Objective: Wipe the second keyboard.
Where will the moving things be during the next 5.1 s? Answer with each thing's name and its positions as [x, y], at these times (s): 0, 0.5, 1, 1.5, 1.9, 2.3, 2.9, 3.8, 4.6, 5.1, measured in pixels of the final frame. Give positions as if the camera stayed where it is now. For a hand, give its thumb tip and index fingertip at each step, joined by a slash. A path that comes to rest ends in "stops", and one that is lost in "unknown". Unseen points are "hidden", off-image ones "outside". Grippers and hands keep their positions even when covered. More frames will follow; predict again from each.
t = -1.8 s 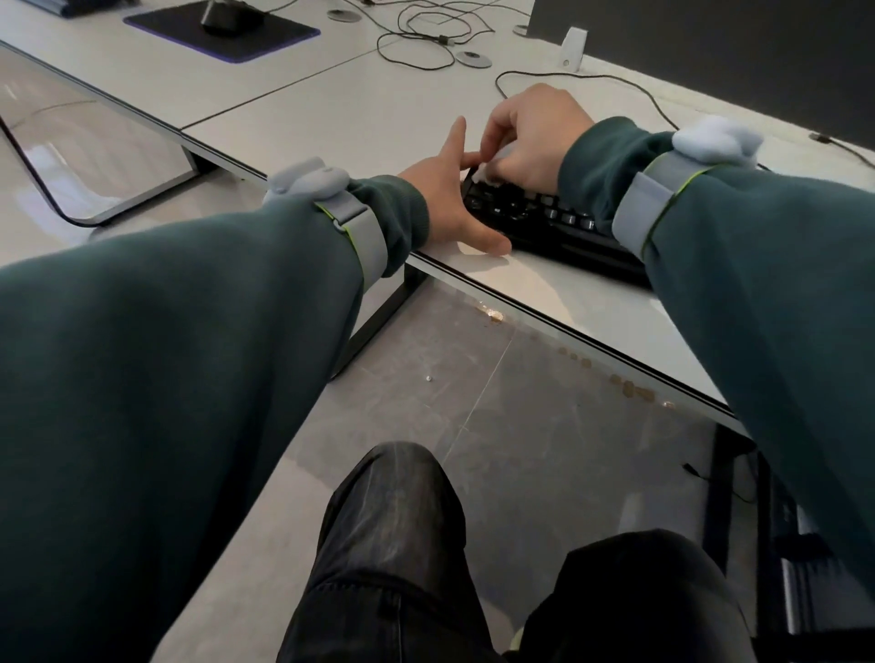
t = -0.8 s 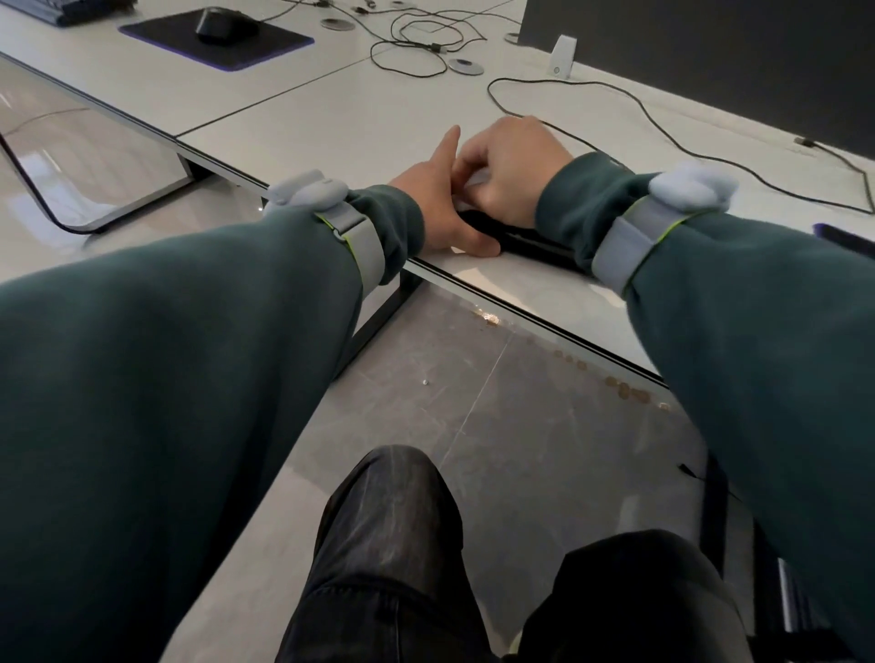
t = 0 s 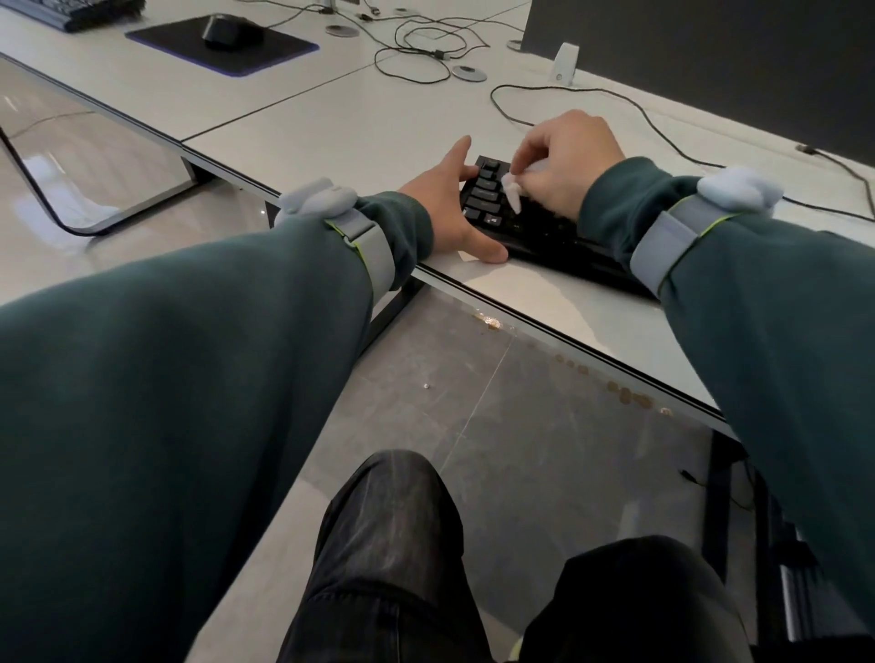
black wired keyboard: [634, 257] [623, 255] [622, 251] [622, 252] [625, 253] [632, 253] [640, 253] [672, 250] stops
small white wipe: [513, 190] [483, 160] [483, 165] [483, 169] [506, 168] [528, 168] [557, 186] [568, 188] [627, 196] [645, 207]
left hand: [505, 249]/[463, 137] [506, 256]/[470, 155] [506, 253]/[471, 187] [507, 255]/[465, 189] [509, 256]/[466, 180] [507, 254]/[475, 166] [531, 258]/[490, 169] [525, 172]/[501, 157] [519, 185]/[499, 168] [518, 186]/[497, 167]
right hand: [513, 175]/[511, 176] [478, 150]/[476, 151] [472, 164]/[465, 165] [486, 157]/[480, 161] [479, 172]/[467, 179] [536, 154]/[525, 164] [581, 182]/[565, 184] [589, 181]/[571, 187] [644, 198]/[624, 201] [664, 205]/[651, 209]

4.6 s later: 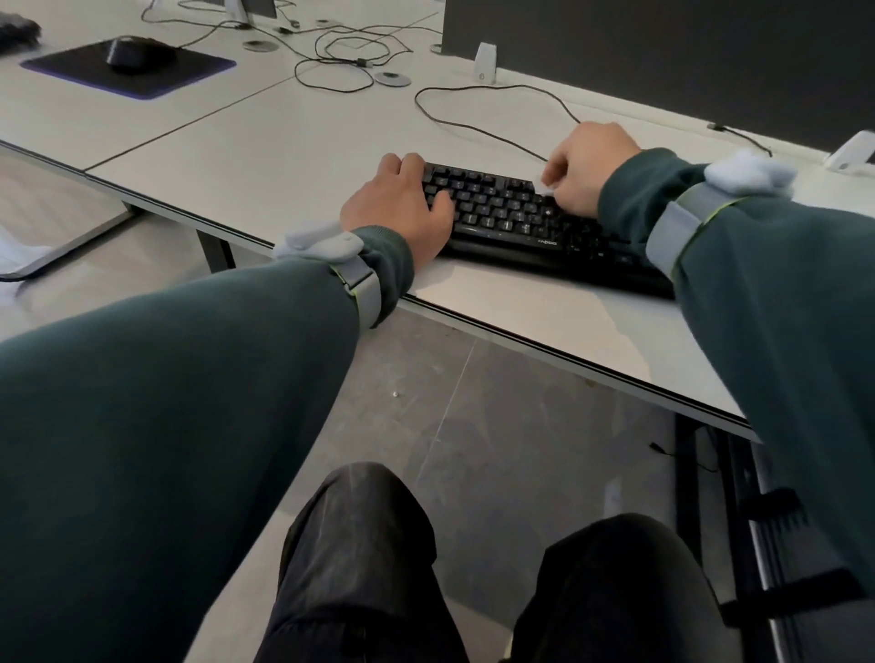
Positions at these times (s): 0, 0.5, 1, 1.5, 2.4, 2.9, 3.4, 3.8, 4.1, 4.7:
small white wipe: [544, 186] [563, 195] [579, 195] [506, 187] [515, 195] [486, 197] [454, 199] [448, 198] [471, 210] [485, 253]
left hand: [437, 185]/[418, 170] [437, 186]/[416, 169] [431, 183]/[414, 172] [434, 186]/[416, 172] [414, 186]/[411, 169] [393, 189]/[400, 162] [376, 180]/[397, 172] [390, 192]/[408, 180] [389, 187]/[406, 175] [419, 192]/[433, 173]
right hand: [560, 186]/[542, 191] [579, 191]/[568, 196] [599, 194]/[583, 202] [524, 179]/[507, 185] [542, 183]/[519, 188] [464, 196]/[442, 192] [458, 192]/[451, 189] [462, 192]/[446, 192] [484, 198]/[469, 203] [504, 240]/[485, 248]

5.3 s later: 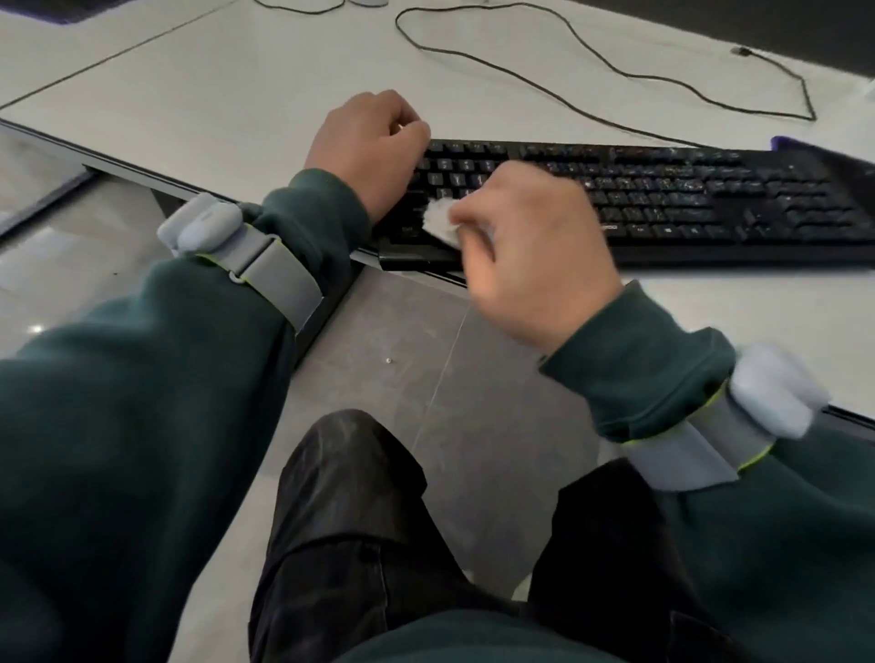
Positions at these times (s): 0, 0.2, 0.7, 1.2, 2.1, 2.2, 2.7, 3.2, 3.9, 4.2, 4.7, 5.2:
black wired keyboard: [622, 205] [620, 212] [622, 211] [622, 213] [622, 214] [625, 213] [623, 214] [635, 215] [637, 216] [643, 213] [637, 202] [637, 203]
small white wipe: [444, 221] [436, 244] [441, 246] [485, 235] [471, 204] [439, 199] [447, 200] [490, 186] [512, 182] [511, 177] [438, 173] [581, 180]
left hand: [418, 121]/[419, 130] [405, 124]/[409, 142] [392, 125]/[388, 152] [395, 127]/[384, 156] [398, 129]/[394, 152] [398, 130]/[392, 154] [396, 133]/[390, 158] [442, 142]/[426, 132] [444, 277]/[437, 127] [451, 269]/[447, 123] [426, 247]/[418, 74] [437, 137]/[418, 90]
right hand: [471, 226]/[457, 226] [470, 264]/[460, 265] [471, 268]/[456, 256] [512, 250]/[496, 236] [487, 190]/[487, 185] [445, 183]/[449, 172] [465, 186]/[456, 178] [496, 180]/[499, 166] [522, 179]/[516, 175] [522, 179]/[510, 173] [455, 216]/[431, 172] [593, 217]/[575, 205]

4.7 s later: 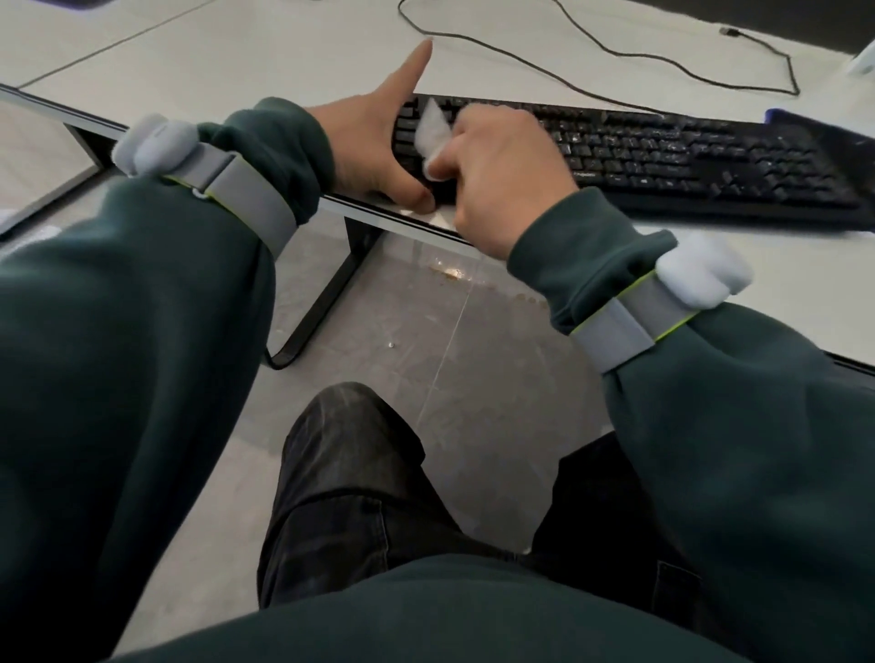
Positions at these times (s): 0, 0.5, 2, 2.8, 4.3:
small white wipe: [433, 134] [566, 141] [502, 135] [506, 129] [566, 118]
left hand: [424, 208]/[415, 45] [433, 102]/[415, 61] [461, 90]/[449, 80] [465, 90]/[457, 91] [473, 94]/[467, 121]
right hand: [449, 174]/[427, 135] [579, 175]/[562, 166] [527, 116]/[507, 129] [513, 128]/[513, 128] [579, 114]/[598, 101]

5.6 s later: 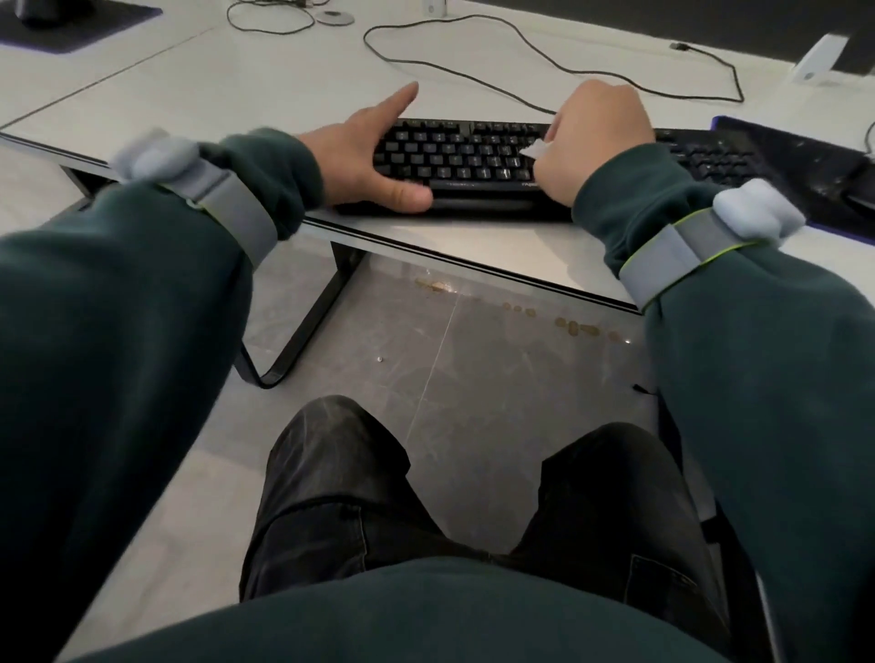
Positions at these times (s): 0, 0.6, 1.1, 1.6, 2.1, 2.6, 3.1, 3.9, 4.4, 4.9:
black wired keyboard: [571, 172] [563, 162] [556, 153] [547, 150] [544, 166] [539, 165] [545, 165] stops
small white wipe: [536, 149] [477, 164] [474, 139] [508, 143] [497, 150] [492, 154] [546, 161] [534, 139] [521, 134] [525, 120]
left hand: [441, 207]/[416, 97] [402, 205]/[414, 84] [433, 177]/[440, 102] [495, 190]/[507, 125] [488, 187]/[498, 131] [476, 178]/[482, 132] [476, 168]/[482, 138] [472, 159]/[477, 147] [470, 157]/[476, 147] [468, 152]/[468, 142]
right hand: [531, 140]/[555, 139] [493, 149]/[481, 154] [513, 138]/[480, 140] [530, 148]/[512, 131] [517, 155]/[505, 150] [507, 149]/[506, 149] [557, 155]/[551, 157] [559, 127]/[548, 137] [537, 136]/[529, 143] [547, 115]/[533, 124]

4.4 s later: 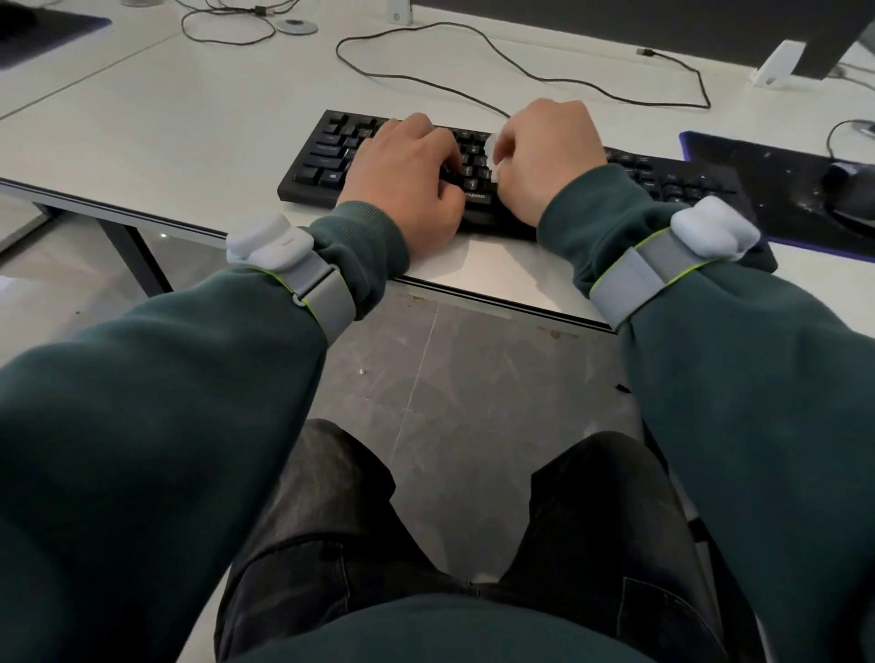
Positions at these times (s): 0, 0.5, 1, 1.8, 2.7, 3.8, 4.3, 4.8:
small white wipe: [492, 153] [496, 139] [457, 143] [538, 146] [427, 139] hidden hidden [434, 123]
left hand: [441, 180]/[447, 167] [439, 174]/[439, 162] [435, 172]/[430, 157] [436, 170]/[435, 160] [396, 160]/[395, 143] [402, 161]/[400, 149] stops
right hand: [509, 155]/[501, 162] [517, 134]/[504, 142] [465, 130]/[455, 147] [546, 140]/[557, 151] [437, 126]/[433, 136] [469, 115]/[469, 111] [479, 124]/[476, 129] [435, 123]/[438, 142]

